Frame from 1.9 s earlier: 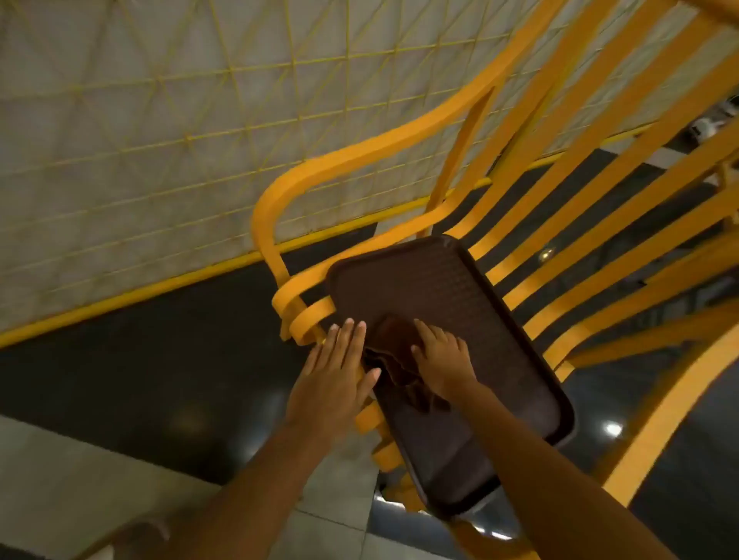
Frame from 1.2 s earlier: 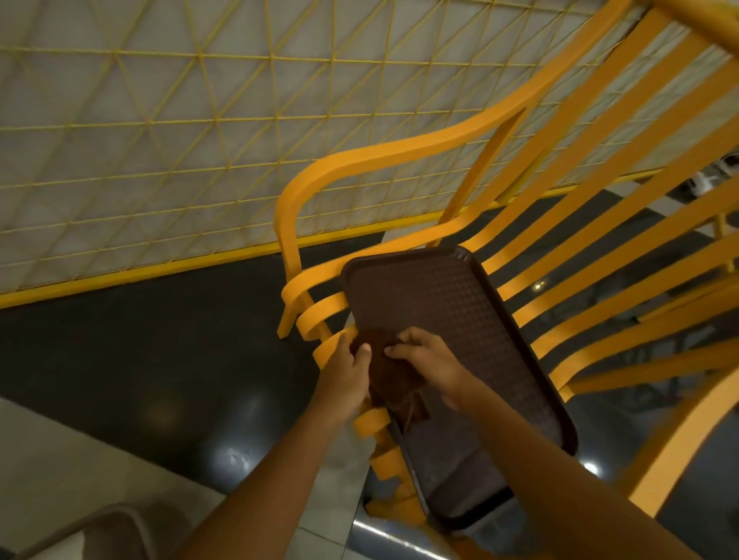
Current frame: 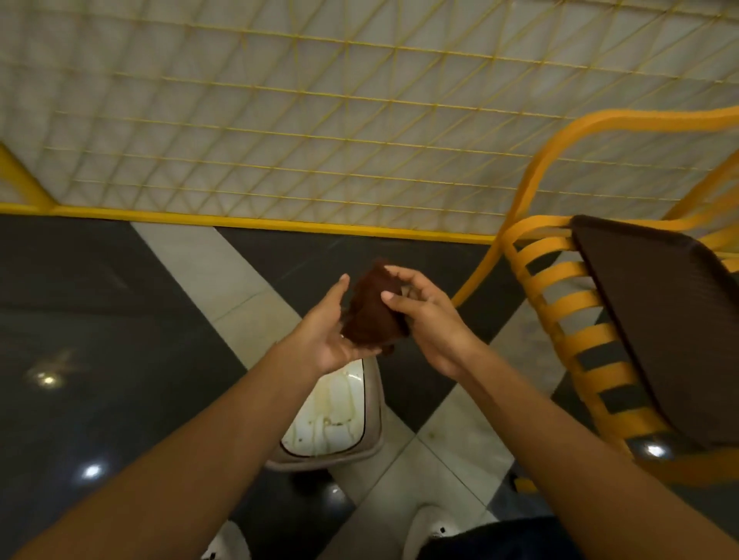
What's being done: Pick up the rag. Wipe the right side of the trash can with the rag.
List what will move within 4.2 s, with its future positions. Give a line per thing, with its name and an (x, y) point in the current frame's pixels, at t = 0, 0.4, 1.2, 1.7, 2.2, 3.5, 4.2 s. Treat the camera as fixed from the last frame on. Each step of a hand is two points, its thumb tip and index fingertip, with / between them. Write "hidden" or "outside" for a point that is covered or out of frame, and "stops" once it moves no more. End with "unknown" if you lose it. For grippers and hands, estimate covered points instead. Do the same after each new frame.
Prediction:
dark brown rag: (374, 309) (371, 335) (388, 372) (377, 361) (375, 360) (385, 390) (382, 437)
left hand: (353, 278)/(374, 305) (364, 306)/(366, 309) (277, 331)/(275, 325) (277, 337)/(280, 331) stops
right hand: (382, 295)/(379, 270) (379, 296)/(376, 285) (382, 344)/(391, 345) (373, 339)/(371, 336) (371, 340)/(371, 337) (384, 385)/(384, 384) (389, 437)/(394, 425)

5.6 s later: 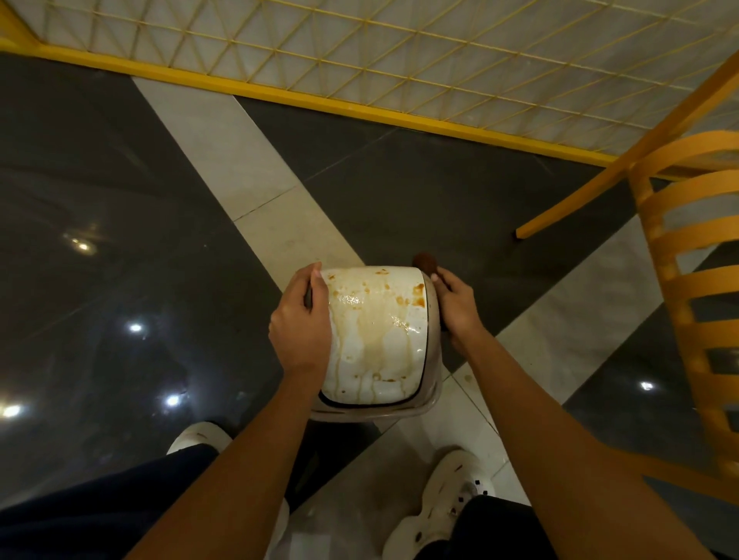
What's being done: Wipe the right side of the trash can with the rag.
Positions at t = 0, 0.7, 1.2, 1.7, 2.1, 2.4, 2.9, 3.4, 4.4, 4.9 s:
dark brown rag: (430, 270) (423, 268) (420, 266) (420, 265) (441, 370) (445, 332) (444, 361) (430, 274) (435, 282) (445, 356)
right hand: (433, 277)/(432, 265) (430, 276)/(424, 266) (427, 272)/(419, 264) (427, 273)/(420, 272) (445, 342)/(441, 333) (445, 338)/(442, 331) (450, 355)/(446, 346) (428, 279)/(424, 277) (434, 290)/(429, 287) (450, 346)/(447, 336)

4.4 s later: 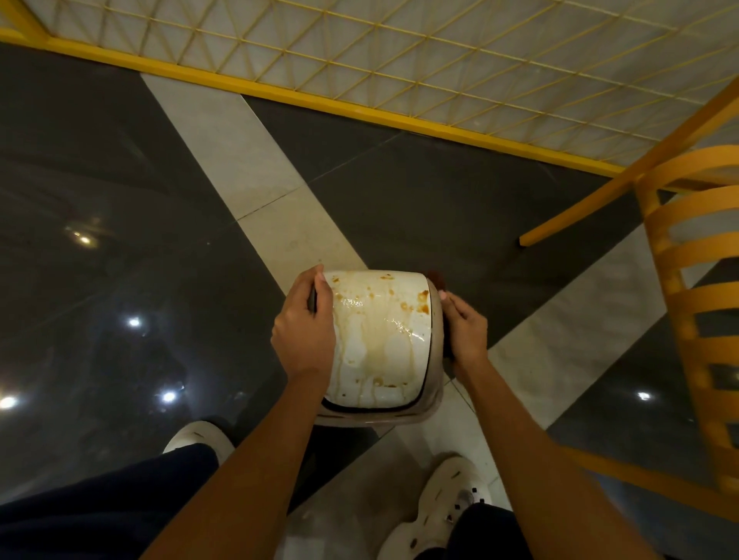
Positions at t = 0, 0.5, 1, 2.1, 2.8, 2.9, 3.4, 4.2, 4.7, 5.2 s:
dark brown rag: (438, 288) (446, 363) (444, 366) (408, 264) (442, 372) (441, 369) (439, 383) (405, 263) (405, 265) (444, 373)
right hand: (436, 296)/(432, 292) (451, 352)/(449, 343) (449, 362)/(442, 352) (418, 269)/(416, 261) (442, 342)/(445, 328) (444, 362)/(449, 350) (447, 378)/(454, 365) (416, 269)/(411, 260) (418, 268)/(411, 262) (446, 350)/(442, 336)

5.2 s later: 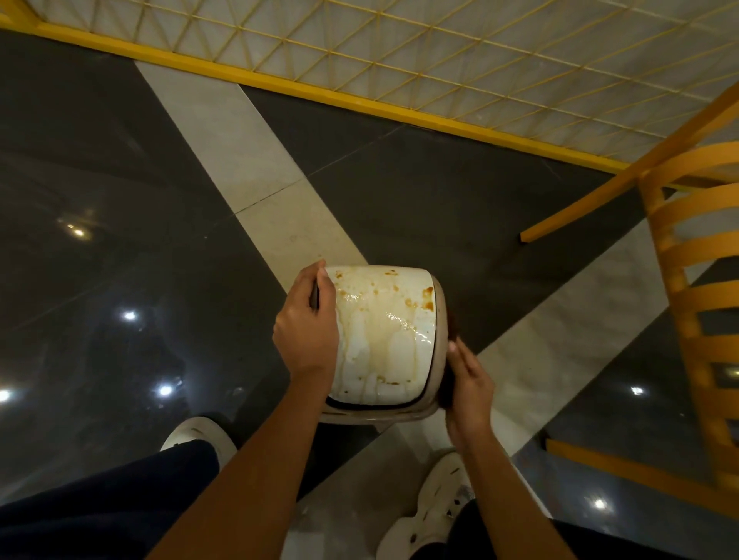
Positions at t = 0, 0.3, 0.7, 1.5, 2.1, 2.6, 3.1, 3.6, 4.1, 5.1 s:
dark brown rag: (447, 369) (445, 377) (448, 369) (446, 301) (443, 303) (438, 306) (440, 299) (445, 310) (442, 316) (438, 346)
right hand: (449, 347)/(446, 333) (449, 360)/(451, 347) (447, 338)/(445, 325) (446, 269)/(437, 258) (443, 271)/(438, 266) (447, 270)/(447, 266) (442, 269)/(438, 265) (449, 283)/(446, 264) (448, 279)/(441, 261) (458, 316)/(459, 298)

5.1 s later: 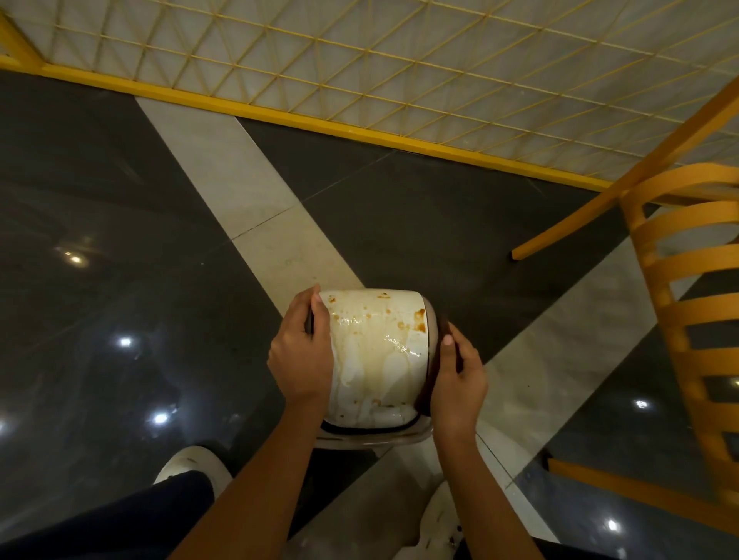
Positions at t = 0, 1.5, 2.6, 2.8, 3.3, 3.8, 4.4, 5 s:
dark brown rag: (432, 367) (432, 375) (439, 385) (436, 401) (427, 419) (423, 421) (441, 354) (445, 345)
right hand: (450, 337)/(451, 319) (439, 355)/(444, 333) (449, 363)/(449, 344) (447, 372)/(451, 352) (432, 415)/(443, 391) (428, 418)/(442, 395) (443, 323)/(440, 306) (442, 308)/(436, 294)

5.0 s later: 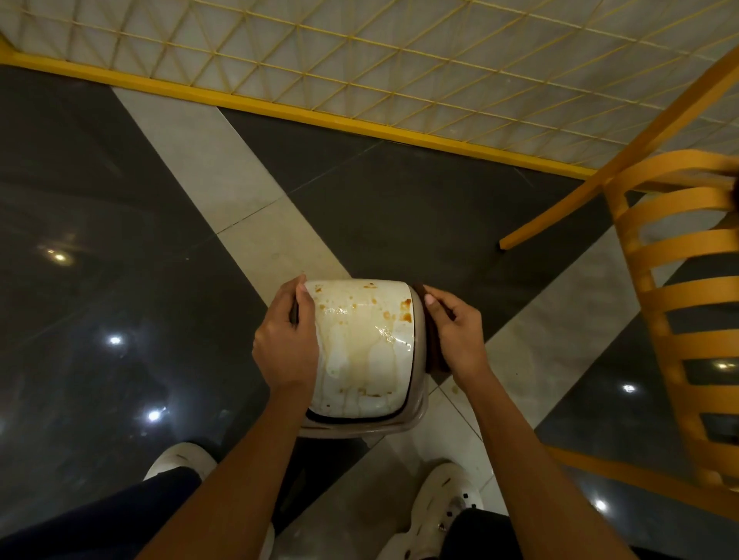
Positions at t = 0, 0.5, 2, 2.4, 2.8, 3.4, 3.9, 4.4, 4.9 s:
dark brown rag: (431, 335) (428, 332) (425, 331) (427, 329) (425, 326) (420, 355) (410, 407) (423, 380) (430, 349)
right hand: (428, 298)/(421, 284) (430, 295)/(421, 281) (426, 291)/(418, 278) (426, 290)/(418, 279) (423, 287)/(413, 277) (428, 331)/(430, 309) (429, 387)/(441, 368) (434, 340)/(433, 323) (433, 315)/(429, 299)

